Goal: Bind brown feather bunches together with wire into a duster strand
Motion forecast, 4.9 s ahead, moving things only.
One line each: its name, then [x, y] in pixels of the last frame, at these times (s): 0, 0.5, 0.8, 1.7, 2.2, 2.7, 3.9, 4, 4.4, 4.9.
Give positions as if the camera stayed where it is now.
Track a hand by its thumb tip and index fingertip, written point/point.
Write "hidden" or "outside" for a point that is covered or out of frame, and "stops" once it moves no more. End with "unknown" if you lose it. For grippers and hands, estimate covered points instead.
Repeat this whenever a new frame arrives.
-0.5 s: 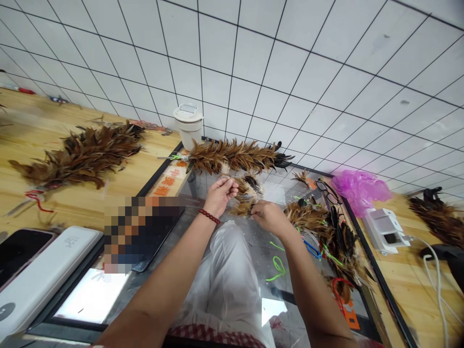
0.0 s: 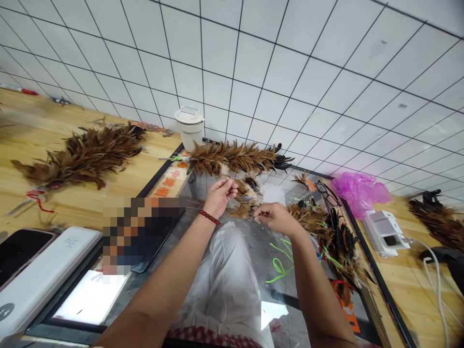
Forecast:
small brown feather bunch: [239, 188] [238, 187] [240, 188] [252, 191] [251, 193] [261, 198] [259, 195] [252, 188] [241, 186] [240, 180]
left hand: [234, 181]/[232, 183] [234, 180]/[231, 182] [235, 181]/[233, 183] [254, 196]/[252, 198] [256, 203]/[252, 207] [261, 208]/[259, 214] [259, 204]/[258, 210] [253, 197]/[253, 202] [233, 182]/[233, 184] [245, 189]/[246, 193]
right hand: [257, 219]/[252, 219] [256, 213]/[251, 213] [258, 210]/[258, 215] [256, 198]/[254, 199] [255, 202]/[255, 204] [255, 200]/[258, 202] [257, 197]/[258, 203] [260, 196]/[260, 197] [255, 206]/[247, 207] [262, 195]/[262, 199]

